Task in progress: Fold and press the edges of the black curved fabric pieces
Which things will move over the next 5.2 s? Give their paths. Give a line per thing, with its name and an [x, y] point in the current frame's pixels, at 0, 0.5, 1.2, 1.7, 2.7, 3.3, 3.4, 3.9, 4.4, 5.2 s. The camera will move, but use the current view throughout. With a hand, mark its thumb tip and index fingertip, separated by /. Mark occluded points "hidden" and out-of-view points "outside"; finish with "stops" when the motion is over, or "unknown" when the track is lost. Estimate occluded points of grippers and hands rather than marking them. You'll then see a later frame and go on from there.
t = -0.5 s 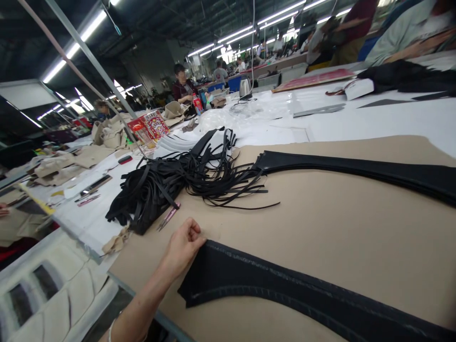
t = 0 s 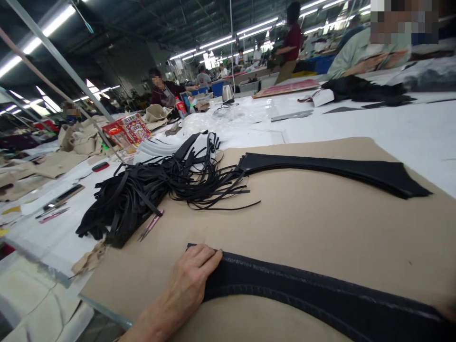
black curved fabric piece: [292, 287] [307, 293] [288, 287] [285, 286] [294, 289] [293, 287] [295, 290] [299, 290] [306, 293] [312, 295]
left hand: [208, 263]/[226, 254] [208, 264]/[236, 255] [259, 296]/[287, 281] [267, 296]/[288, 283] [260, 298]/[289, 283] [262, 297]/[288, 280] [264, 297]/[289, 280] [274, 302]/[291, 284] [274, 292]/[298, 279] [269, 290]/[297, 277]

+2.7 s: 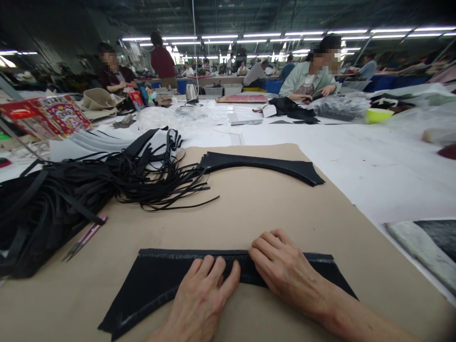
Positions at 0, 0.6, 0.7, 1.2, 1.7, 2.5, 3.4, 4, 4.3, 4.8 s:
black curved fabric piece: [242, 266] [242, 265] [242, 267] [245, 266] [251, 267] [255, 267] [260, 268] [256, 267] [255, 262] [258, 262]
left hand: [215, 283]/[238, 263] [216, 283]/[238, 260] [218, 281]/[238, 260] [225, 282]/[240, 263] [226, 274]/[246, 257] [222, 273]/[244, 256] [221, 255]/[234, 247] [169, 248]/[176, 249] [166, 248]/[176, 247] [168, 248]/[177, 251]
right hand: [255, 254]/[258, 267] [257, 257]/[256, 267] [258, 256]/[256, 266] [259, 258]/[257, 265] [273, 273]/[255, 258] [308, 276]/[284, 258] [305, 272]/[284, 261] [199, 248]/[197, 249] [200, 245]/[195, 249] [196, 247]/[192, 252]

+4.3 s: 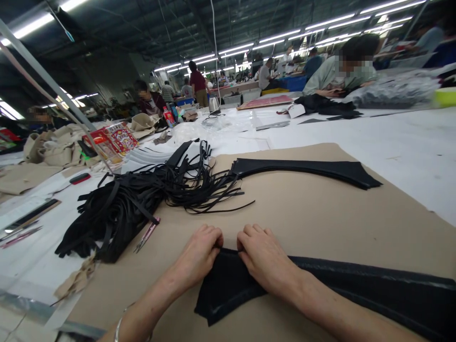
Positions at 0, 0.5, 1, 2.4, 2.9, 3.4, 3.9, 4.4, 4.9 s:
black curved fabric piece: [308, 271] [312, 272] [308, 273] [309, 276] [313, 276] [314, 276] [303, 277] [294, 278] [295, 279]
left hand: [214, 249]/[223, 249] [216, 249]/[225, 253] [217, 250]/[224, 259] [220, 267]/[233, 258] [221, 270]/[239, 257] [226, 269]/[244, 258] [204, 266]/[227, 257] [221, 273]/[239, 253] [221, 277]/[244, 257]
right hand: [245, 249]/[240, 252] [242, 250]/[239, 255] [245, 256]/[241, 263] [241, 267]/[239, 266] [262, 268]/[262, 269] [266, 271]/[262, 268] [253, 270]/[251, 268] [246, 266]/[244, 264] [275, 272]/[271, 270]

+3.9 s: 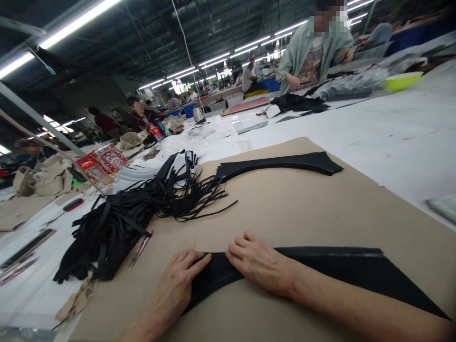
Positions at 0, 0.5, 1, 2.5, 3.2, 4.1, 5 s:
black curved fabric piece: [278, 260] [271, 262] [271, 263] [267, 264] [274, 263] [295, 268] [309, 267]
left hand: [193, 266]/[213, 255] [208, 269]/[223, 249] [208, 273]/[228, 252] [231, 273]/[252, 252] [248, 267]/[267, 251] [270, 271]/[294, 256] [312, 278]/[335, 264]
right hand: [235, 261]/[233, 260] [228, 259]/[228, 258] [254, 260]/[251, 259] [273, 263]/[276, 265] [294, 265]/[296, 267] [336, 270]/[329, 266] [365, 278]/[353, 271]

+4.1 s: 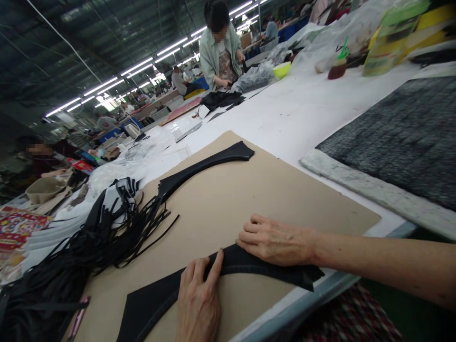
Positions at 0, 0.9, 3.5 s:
black curved fabric piece: [221, 262] [228, 257] [200, 264]
left hand: [205, 276]/[221, 251] [235, 264]/[248, 242] [126, 303]/[129, 300]
right hand: [247, 248]/[244, 246] [263, 244]/[258, 241] unknown

